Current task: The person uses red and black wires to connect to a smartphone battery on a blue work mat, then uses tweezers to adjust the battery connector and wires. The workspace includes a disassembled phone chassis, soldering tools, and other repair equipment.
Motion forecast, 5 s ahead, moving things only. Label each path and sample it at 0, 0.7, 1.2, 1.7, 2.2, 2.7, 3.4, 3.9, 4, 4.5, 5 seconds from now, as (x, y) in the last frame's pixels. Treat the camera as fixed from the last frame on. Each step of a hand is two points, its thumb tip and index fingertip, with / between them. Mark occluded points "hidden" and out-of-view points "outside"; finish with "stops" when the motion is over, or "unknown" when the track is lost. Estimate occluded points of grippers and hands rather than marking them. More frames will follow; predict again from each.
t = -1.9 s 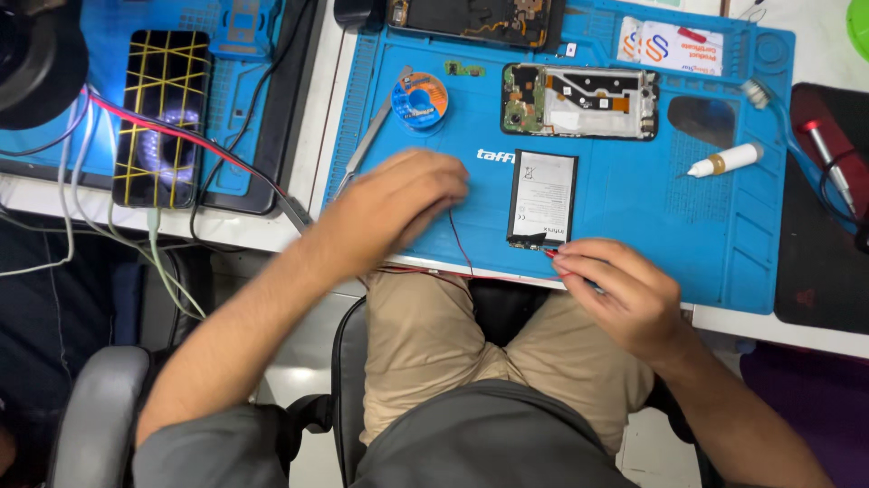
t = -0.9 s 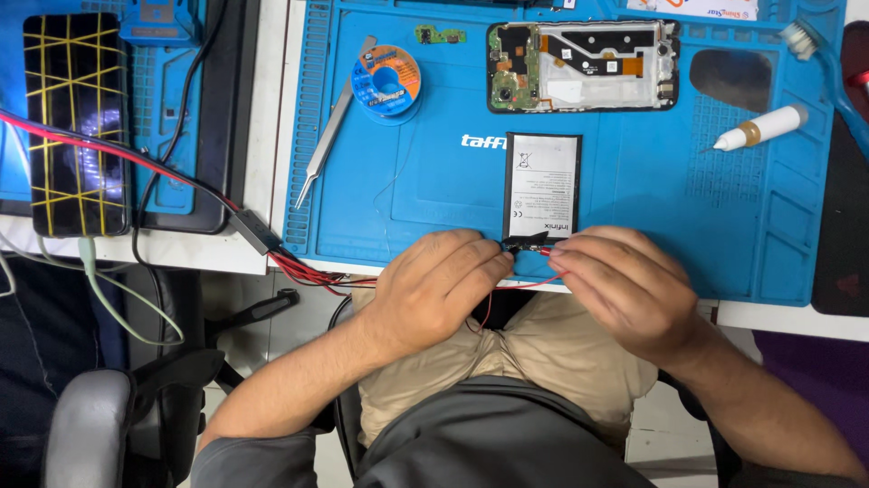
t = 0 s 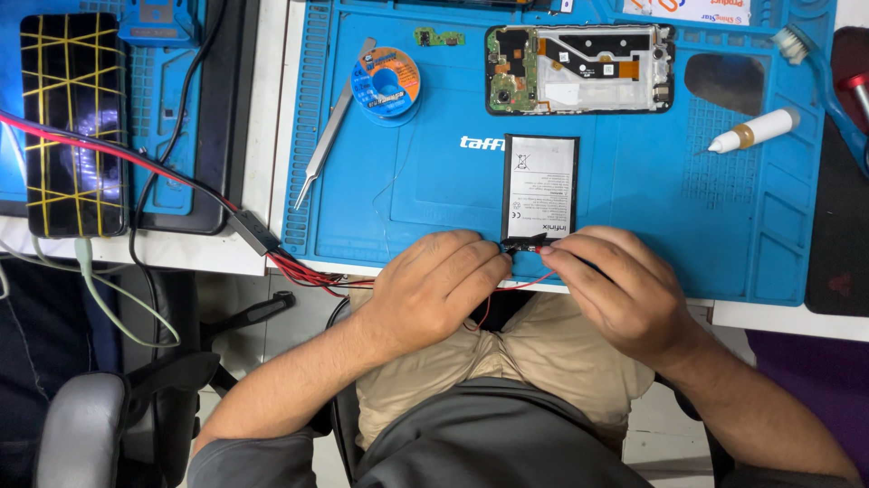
red test lead with clip: (543, 249) (571, 268) (551, 258) (540, 254) (539, 253) (539, 254) (584, 278) (549, 255) (543, 253) stops
right hand: (557, 265)/(548, 246) (566, 269)/(573, 263) (554, 277)/(558, 264) (549, 269)/(546, 254) (550, 270)/(545, 255) (551, 271)/(545, 255) (572, 289)/(583, 287) (560, 276)/(560, 260) (559, 273)/(556, 257) stops

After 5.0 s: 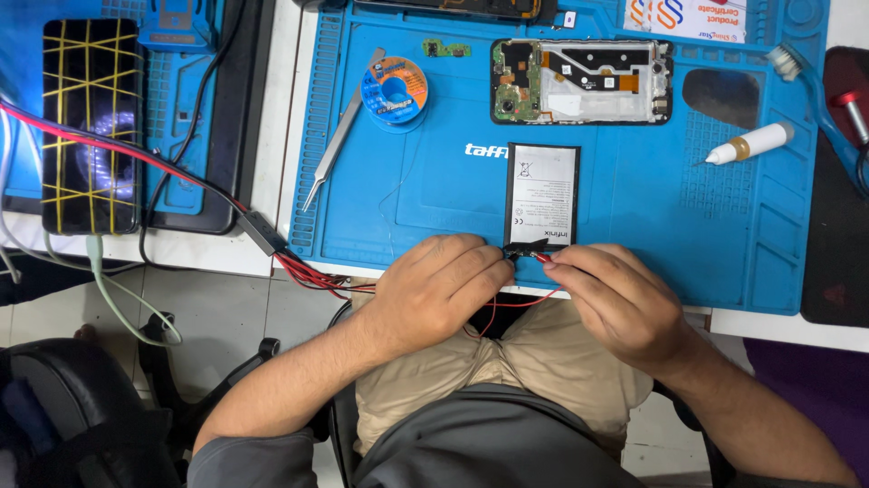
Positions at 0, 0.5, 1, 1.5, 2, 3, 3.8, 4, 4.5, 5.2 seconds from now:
red test lead with clip: (542, 258) (541, 260) (575, 283) (545, 259) (541, 256) (542, 255) (562, 249) (548, 260) (542, 255) (543, 255)
right hand: (561, 275)/(555, 262) (562, 278)/(556, 265) (579, 287)/(583, 290) (561, 269)/(559, 256) (558, 266)/(554, 253) (560, 264)/(552, 252) (578, 264)/(576, 257) (570, 265)/(565, 255) (563, 262)/(553, 251) (563, 263)/(550, 252)

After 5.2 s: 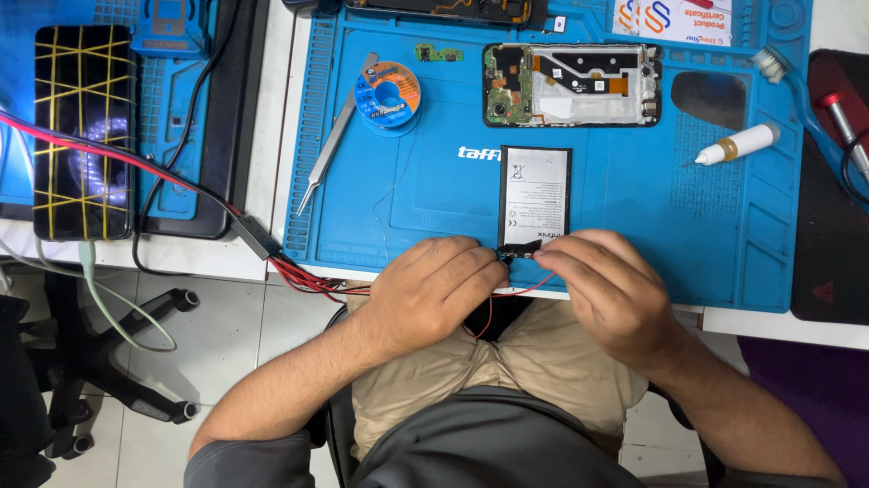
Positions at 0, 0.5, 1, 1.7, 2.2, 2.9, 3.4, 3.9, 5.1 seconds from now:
red test lead with clip: (536, 255) (535, 255) (557, 255) (533, 255) stops
right hand: (557, 263)/(543, 251) (560, 264)/(543, 252) (572, 264)/(573, 260) (554, 265)/(544, 253) (558, 265)/(543, 253) (556, 264)/(542, 253) (557, 261)/(545, 254) (561, 260)/(553, 260) (557, 262)/(542, 256)

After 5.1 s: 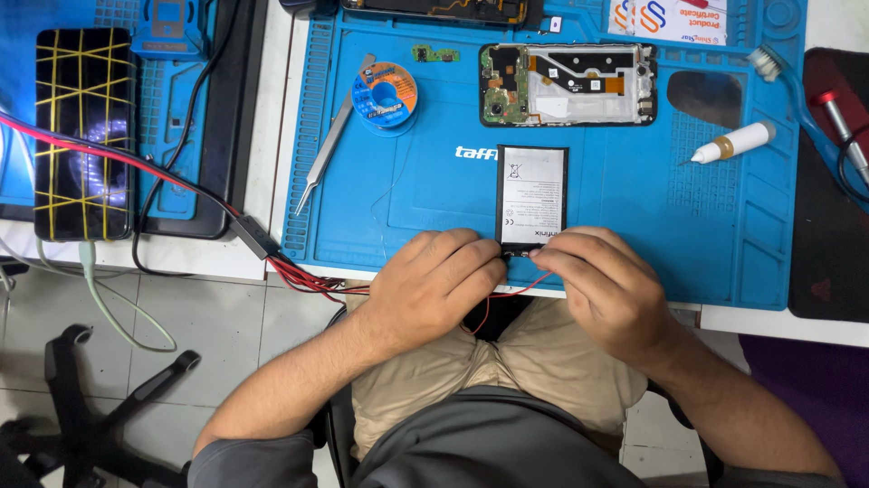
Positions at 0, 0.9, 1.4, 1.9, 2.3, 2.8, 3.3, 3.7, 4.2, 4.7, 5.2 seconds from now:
red test lead with clip: (534, 253) (533, 256) (535, 254) (532, 256) (531, 256) (531, 254) (551, 256) (534, 254) (530, 257) stops

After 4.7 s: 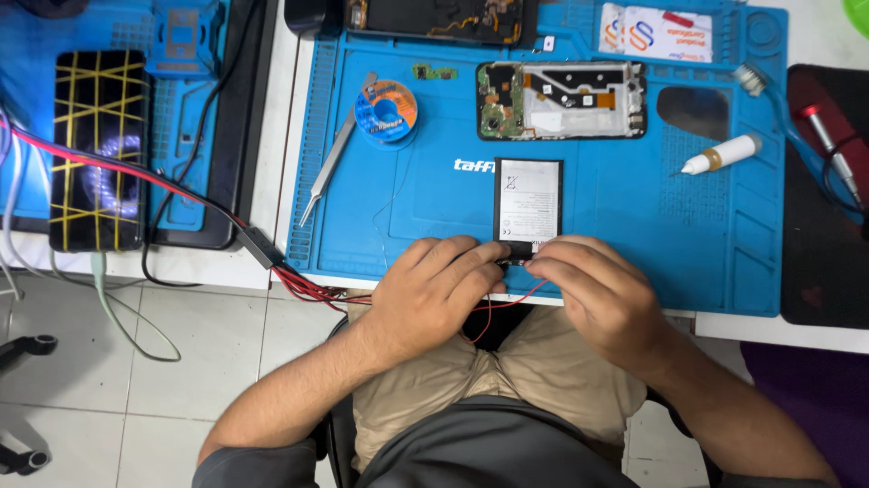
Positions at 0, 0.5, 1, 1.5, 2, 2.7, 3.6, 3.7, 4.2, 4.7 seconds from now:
right hand: (559, 271)/(540, 261) (554, 274)/(539, 266) (551, 262)/(542, 259) (544, 259)/(534, 255) (544, 259)/(533, 256) (546, 264)/(535, 259) (546, 263)/(539, 260) (546, 265)/(539, 261) (547, 263)/(535, 260) (552, 267)/(536, 263)

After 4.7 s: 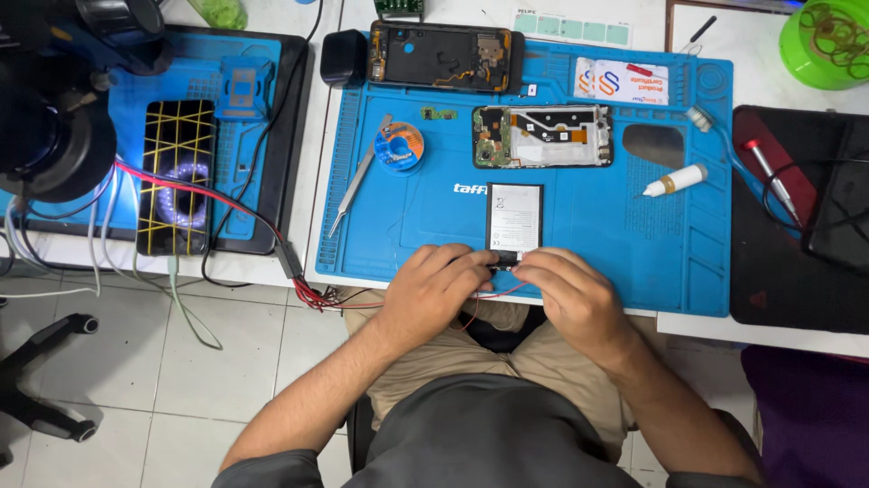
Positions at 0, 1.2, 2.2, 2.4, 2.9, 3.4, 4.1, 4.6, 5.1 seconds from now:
red test lead with clip: (515, 270) (516, 268) (513, 268) (514, 269) (515, 272) (554, 305) (513, 278) stops
right hand: (540, 274)/(524, 269) (541, 269)/(525, 266) (541, 273)/(522, 267) (537, 276)/(520, 267) (531, 280)/(518, 272) (546, 313)/(558, 313) (514, 289)/(523, 282) stops

